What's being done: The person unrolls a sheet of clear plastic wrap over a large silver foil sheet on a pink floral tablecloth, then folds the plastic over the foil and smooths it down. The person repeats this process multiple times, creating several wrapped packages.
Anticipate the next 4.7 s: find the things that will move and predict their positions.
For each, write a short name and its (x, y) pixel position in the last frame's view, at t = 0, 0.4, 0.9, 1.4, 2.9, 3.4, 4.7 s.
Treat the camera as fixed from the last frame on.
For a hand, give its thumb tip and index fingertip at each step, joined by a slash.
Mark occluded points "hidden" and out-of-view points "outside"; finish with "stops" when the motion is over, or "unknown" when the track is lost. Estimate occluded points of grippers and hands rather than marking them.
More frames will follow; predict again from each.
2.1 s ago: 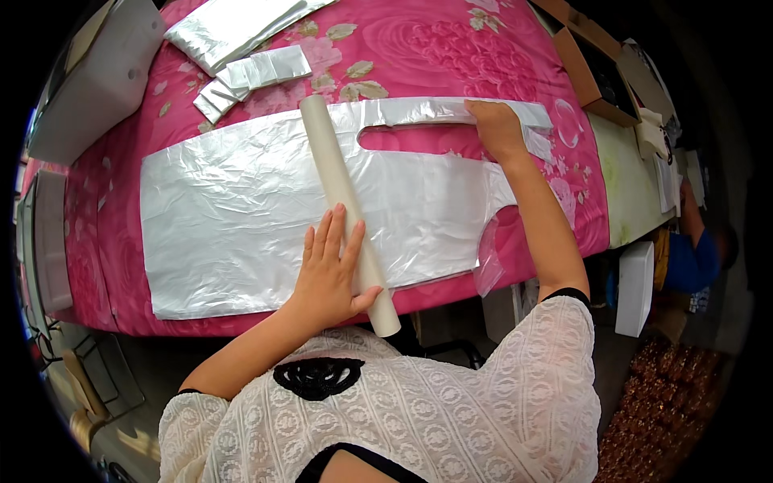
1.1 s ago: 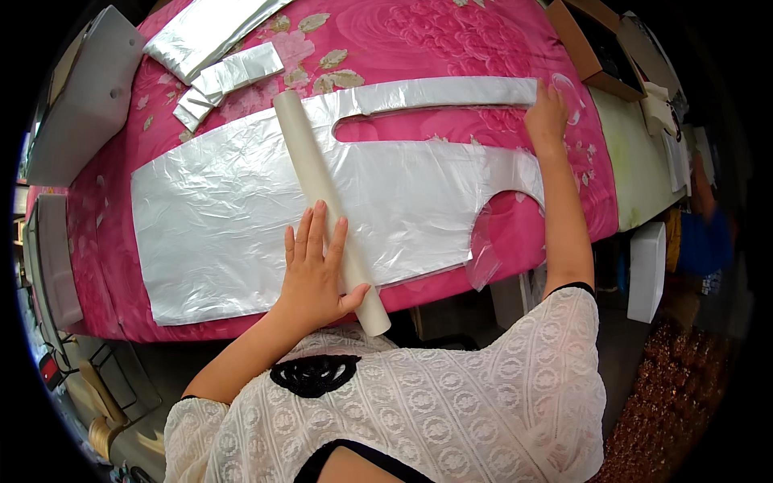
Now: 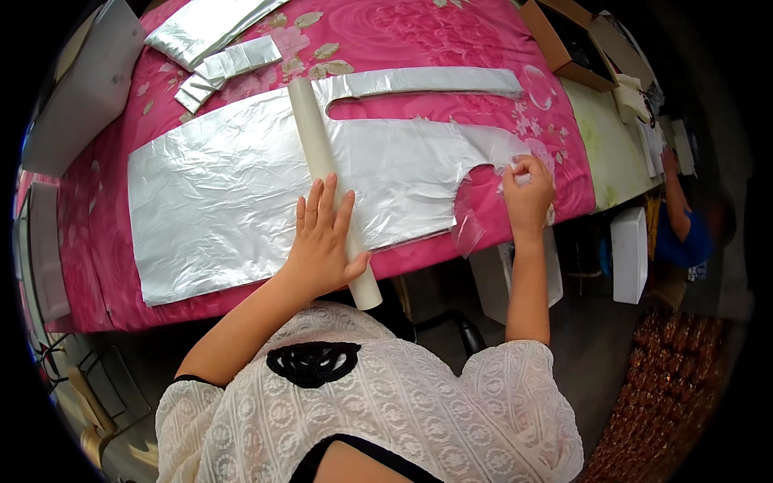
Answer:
translucent plastic apron: (296, 184) (286, 188) (287, 187) (273, 190) (241, 189) (246, 193) (208, 203)
left hand: (360, 254)/(349, 191) (347, 214)/(353, 209) (328, 212)/(333, 214) (273, 213)/(275, 215) unknown
right hand: (508, 166)/(518, 169) (345, 258)/(351, 237) (464, 174)/(464, 158) (361, 270)/(380, 263) (309, 148)/(328, 158) (453, 49)/(436, 49) (272, 223)/(250, 200)

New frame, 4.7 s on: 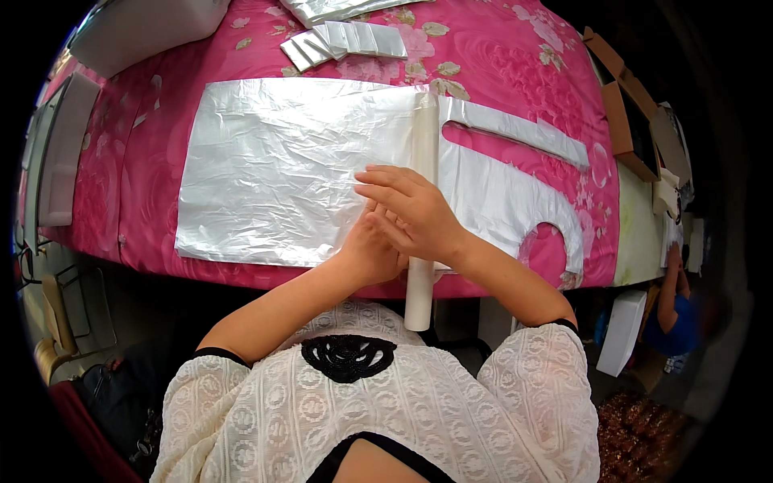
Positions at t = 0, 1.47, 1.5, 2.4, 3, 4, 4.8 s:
white plastic tube: (423, 205) (225, 188) (220, 188) (258, 189) (287, 199) (306, 249) (341, 288)
translucent plastic apron: (308, 173) (223, 169) (220, 166) (256, 150) (294, 166) (321, 221) (401, 160)
left hand: (408, 250)/(412, 201) (227, 290)/(200, 264) (228, 289)/(197, 263) (269, 291)/(287, 265) (278, 259)/(283, 260) (290, 315)/(299, 303) (263, 326)/(272, 294)
right hand: (371, 217)/(359, 188) (185, 197)/(175, 173) (177, 189)/(168, 164) (232, 153)/(237, 134) (257, 205)/(274, 189) (358, 146)/(362, 151) (469, 98)/(468, 99)

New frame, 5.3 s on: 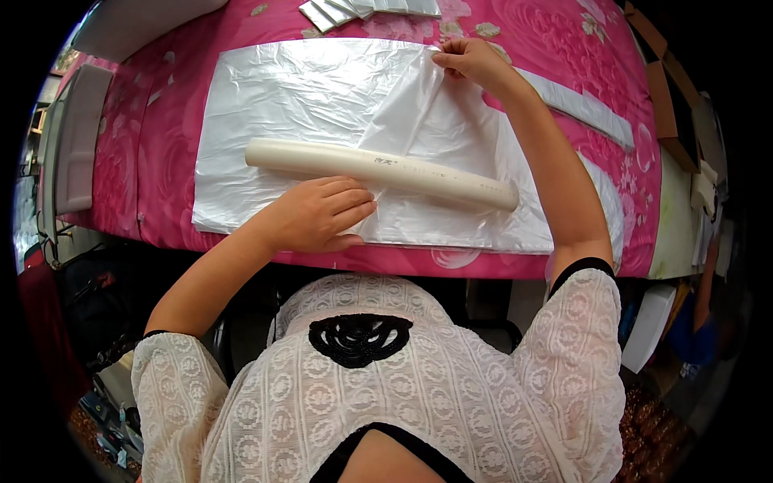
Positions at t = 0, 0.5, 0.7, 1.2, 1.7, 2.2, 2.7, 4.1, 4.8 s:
white plastic tube: (384, 168) (391, 174) (487, 120) (386, 164) (394, 69) stops
translucent plastic apron: (396, 130) (386, 136) (384, 147) (381, 145) (381, 160) (380, 174) (379, 177) (386, 140) (383, 194)
left hand: (348, 240)/(374, 196) (389, 279)/(392, 213) (386, 276)/(396, 214) (394, 275)/(404, 225) (361, 261)/(378, 240) (363, 255)/(362, 237) (347, 201)/(372, 184) (368, 169)/(379, 133) (350, 224)/(374, 204)
right hand: (432, 59)/(435, 61) (410, 193)/(398, 157) (494, 141)/(497, 106) (410, 174)/(384, 146) (403, 146)/(384, 117) (398, 206)/(381, 188) (402, 201)/(388, 188) (417, 152)/(385, 131) (400, 212)/(388, 202)

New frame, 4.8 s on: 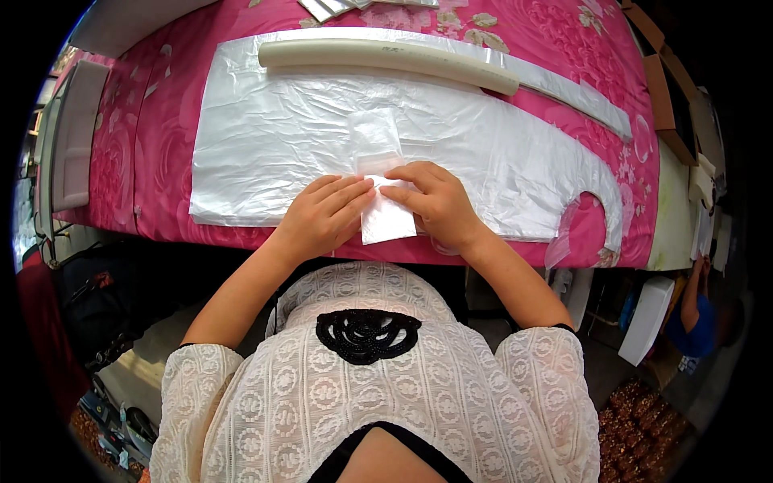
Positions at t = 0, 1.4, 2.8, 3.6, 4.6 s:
translucent plastic apron: (382, 181) (397, 170) (407, 152) (371, 157) outside
left hand: (349, 212)/(373, 191) (365, 203)/(381, 168) (418, 195)/(401, 119) (319, 262)/(331, 262) (316, 249)/(327, 232)
right hand: (399, 199)/(387, 189) (413, 191)/(412, 180) (401, 175)/(420, 176) (331, 188)/(344, 137) (435, 3)/(442, 4)

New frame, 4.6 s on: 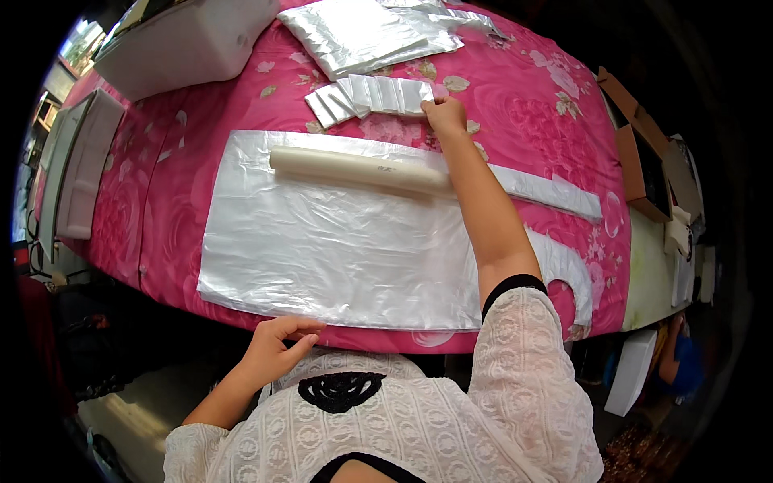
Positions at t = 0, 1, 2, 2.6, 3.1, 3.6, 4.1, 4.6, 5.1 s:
white plastic tube: (368, 170) (416, 243) (431, 258) (431, 258) (431, 258) (431, 258) (431, 258) (427, 266) (436, 269)
translucent plastic apron: (368, 235) (368, 235) (378, 232) (396, 247) (390, 246) (391, 245) (373, 236) (322, 219) (340, 230)
left hand: (312, 338)/(322, 325) (427, 304)/(432, 253) unknown
right hand: (423, 105)/(429, 105) (448, 303)/(457, 273) (572, 270)/(578, 264) (541, 291)/(544, 284) (451, 311)/(470, 295) (564, 293)/(567, 271) (465, 334)/(474, 329) (414, 362)/(427, 355) (423, 363)/(432, 353)

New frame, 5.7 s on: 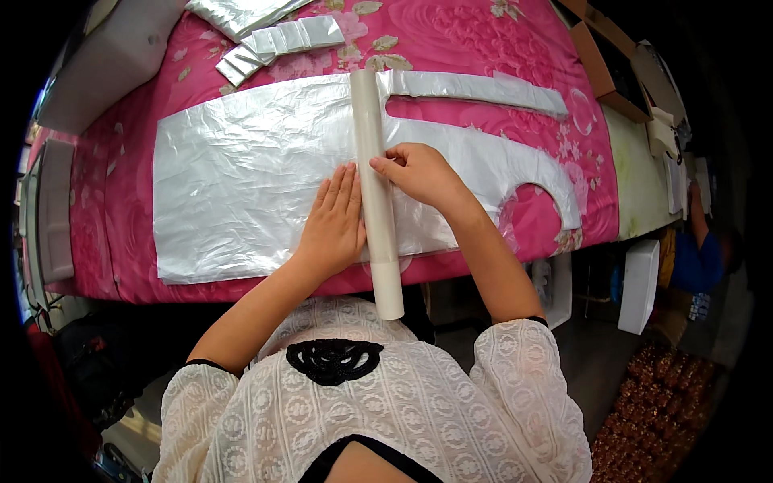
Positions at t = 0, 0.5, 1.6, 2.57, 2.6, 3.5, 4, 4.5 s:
white plastic tube: (377, 191) (375, 188) (375, 188) (215, 216) (202, 220) (179, 219) (240, 217) (258, 212)
translucent plastic apron: (278, 175) (278, 177) (267, 170) (216, 188) (203, 189) (177, 178) (252, 173) (268, 169)
left hand: (360, 216)/(355, 174) (358, 217)/(352, 175) (370, 217)/(367, 174) (154, 284)/(156, 261) (151, 290)/(154, 269) (229, 303)/(230, 276) (232, 328)/(291, 289) (254, 268)/(266, 266)
right hand: (374, 160)/(385, 164) (458, 60)/(445, 56) (154, 217)/(167, 185) (205, 307)/(192, 287) (195, 291)/(180, 272) (149, 191)/(169, 164) (228, 172)/(239, 145) (234, 209)/(251, 187)

